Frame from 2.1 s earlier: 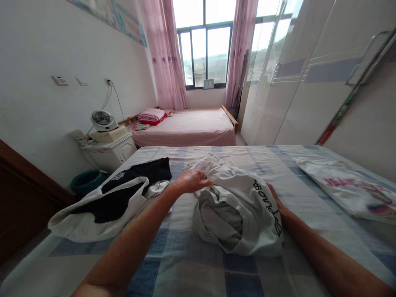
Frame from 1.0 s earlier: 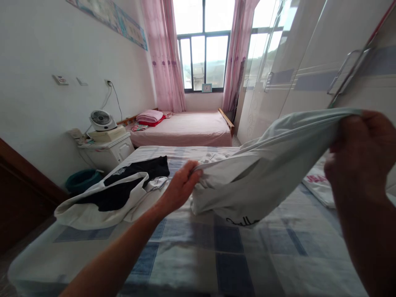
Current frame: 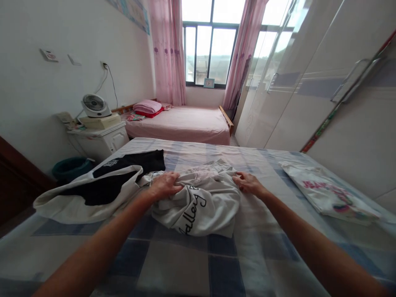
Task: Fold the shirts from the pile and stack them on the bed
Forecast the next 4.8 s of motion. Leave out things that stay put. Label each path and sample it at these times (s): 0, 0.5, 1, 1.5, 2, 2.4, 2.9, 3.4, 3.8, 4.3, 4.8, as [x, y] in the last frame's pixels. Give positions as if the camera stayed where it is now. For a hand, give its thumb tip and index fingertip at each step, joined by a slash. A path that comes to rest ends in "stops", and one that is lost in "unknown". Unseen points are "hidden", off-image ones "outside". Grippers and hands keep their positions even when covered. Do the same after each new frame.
pale shirt with black script lettering: [199, 198] [216, 178] [207, 169] [207, 170] [199, 165] [214, 184] [217, 211] [213, 204] [224, 194] [223, 198] [224, 203]
left hand: [183, 186]/[181, 181] [162, 139]/[166, 146] [173, 122]/[172, 120] [182, 167]/[184, 169] [174, 151]/[174, 153] [161, 168]/[165, 168] [163, 163]/[155, 162] [164, 165]/[162, 167] [173, 141]/[170, 132] [198, 167]/[198, 161] [176, 166]/[176, 169]
right hand: [233, 178]/[233, 179] [313, 136]/[313, 137] [260, 136]/[261, 131] [245, 186]/[241, 184] [247, 163]/[249, 166] unknown

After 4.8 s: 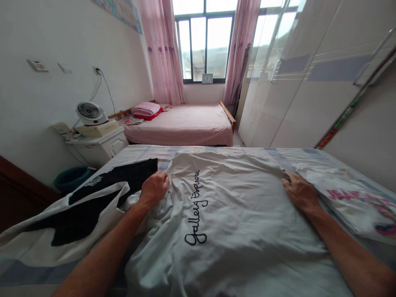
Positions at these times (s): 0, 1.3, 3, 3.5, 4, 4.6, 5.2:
pale shirt with black script lettering: [229, 219] [230, 220] [233, 212] [237, 223] [236, 140] [234, 166] [230, 183]
left hand: [170, 179]/[171, 182] [168, 178]/[162, 176] [172, 179]/[168, 166] [152, 168]/[155, 163] [160, 86]/[158, 83] [153, 169]/[148, 152] [149, 195]/[153, 178]
right hand: [284, 178]/[285, 173] [288, 177]/[293, 176] [281, 175]/[277, 172] [315, 157]/[314, 152] [342, 91]/[339, 85] [337, 182]/[337, 173] [330, 200]/[324, 190]

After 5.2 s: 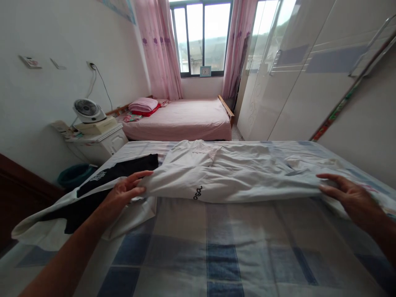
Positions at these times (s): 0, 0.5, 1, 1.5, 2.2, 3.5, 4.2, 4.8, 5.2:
pale shirt with black script lettering: [226, 175] [225, 180] [226, 184] [223, 182] [224, 183] [215, 179] [213, 184] [221, 182] [220, 182]
left hand: [150, 186]/[153, 172] [149, 194]/[154, 180] [155, 203]/[158, 194] [174, 179]/[171, 179] [195, 196]/[199, 184] [185, 196]/[190, 188] [185, 197]/[185, 198] [178, 202]/[179, 203] [188, 204]/[196, 195]
right hand: [315, 187]/[312, 179] [318, 201]/[311, 189] [321, 202]/[316, 189] [282, 190]/[281, 190] [249, 202]/[241, 187] [200, 152]/[191, 150] [221, 156]/[220, 157] [243, 202]/[242, 204] [223, 170]/[222, 172]

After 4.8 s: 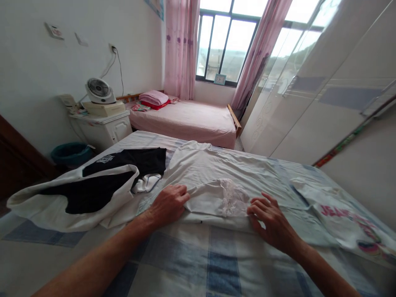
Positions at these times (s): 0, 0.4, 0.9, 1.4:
left hand: [185, 201]/[185, 203] [195, 205]/[204, 198] [197, 219]/[205, 203] [209, 178]/[213, 176]
right hand: [252, 215]/[250, 217] [232, 178]/[231, 180] [236, 193]/[235, 181] [235, 187]/[228, 177]

